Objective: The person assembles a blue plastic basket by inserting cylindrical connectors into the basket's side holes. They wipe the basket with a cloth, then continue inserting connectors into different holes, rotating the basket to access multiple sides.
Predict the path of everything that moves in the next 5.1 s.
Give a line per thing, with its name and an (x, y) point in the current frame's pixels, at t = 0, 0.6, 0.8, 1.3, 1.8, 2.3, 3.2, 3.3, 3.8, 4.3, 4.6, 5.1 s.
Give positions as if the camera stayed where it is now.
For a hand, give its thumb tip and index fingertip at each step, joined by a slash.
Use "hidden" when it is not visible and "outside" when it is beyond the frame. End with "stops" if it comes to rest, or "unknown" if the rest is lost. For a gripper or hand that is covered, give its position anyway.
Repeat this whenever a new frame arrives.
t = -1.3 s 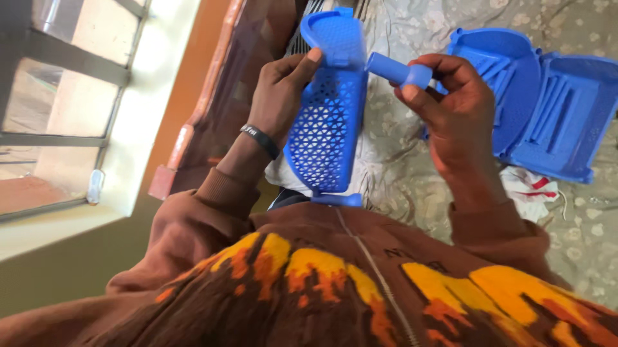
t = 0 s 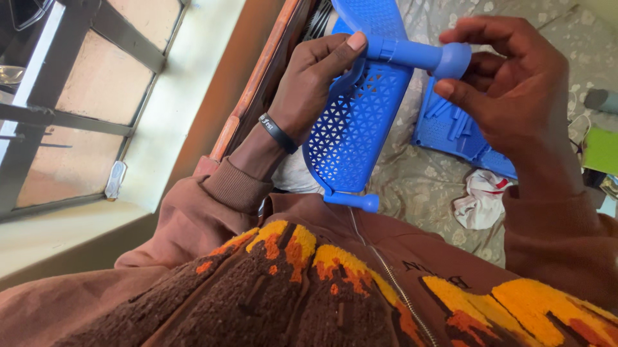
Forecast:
blue cylindrical connector with rounded foot: (432, 57) (436, 46) (437, 52) (432, 52) (425, 54) (421, 56) stops
left hand: (358, 36)/(354, 73) (361, 28)/(362, 61) (364, 30)/(363, 63) (362, 32)/(357, 67) (359, 32)/(349, 71) (357, 36)/(345, 76) (352, 38)/(351, 73) (353, 40)/(349, 74) (353, 40)/(349, 75) (356, 39)/(350, 75) (356, 38)/(349, 76) (360, 36)/(359, 73)
right hand: (439, 84)/(462, 27) (452, 74)/(465, 22) (453, 68)/(447, 33) (439, 80)/(467, 9) (439, 88)/(480, 3) (446, 65)/(462, 9) (441, 65)/(452, 27) (423, 86)/(445, 29) (422, 93)/(431, 46) (412, 78)/(426, 45) (412, 81)/(437, 47) (426, 76)/(450, 42)

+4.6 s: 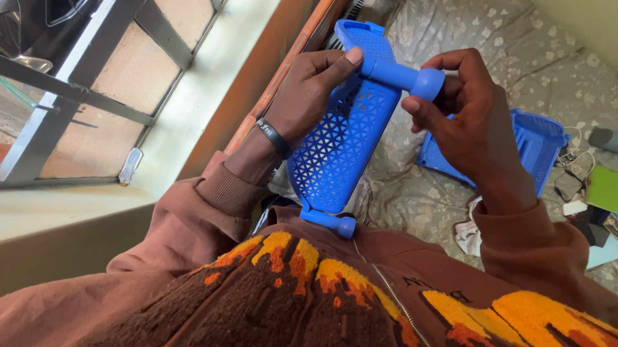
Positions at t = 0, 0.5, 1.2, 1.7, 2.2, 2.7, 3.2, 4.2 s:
blue perforated plastic basket: (343, 120) (344, 122) (355, 130) (340, 135) (346, 136) (346, 107) (353, 101) (352, 98)
blue cylindrical connector with rounded foot: (408, 79) (409, 80) (417, 64) (412, 72) (420, 78) (401, 78) (390, 108) (391, 123)
left hand: (355, 54)/(345, 90) (358, 53)/(355, 88) (363, 47)/(372, 76) (361, 27)/(348, 85) (364, 43)/(370, 51) (349, 51)/(352, 48) (352, 68)/(348, 71) (362, 54)/(350, 76)
right hand: (403, 100)/(430, 72) (414, 96)/(440, 68) (417, 69)/(429, 68) (396, 91)/(431, 52) (400, 74)/(419, 80) (390, 113)/(431, 62) (397, 103)/(403, 108) (412, 103)/(412, 57)

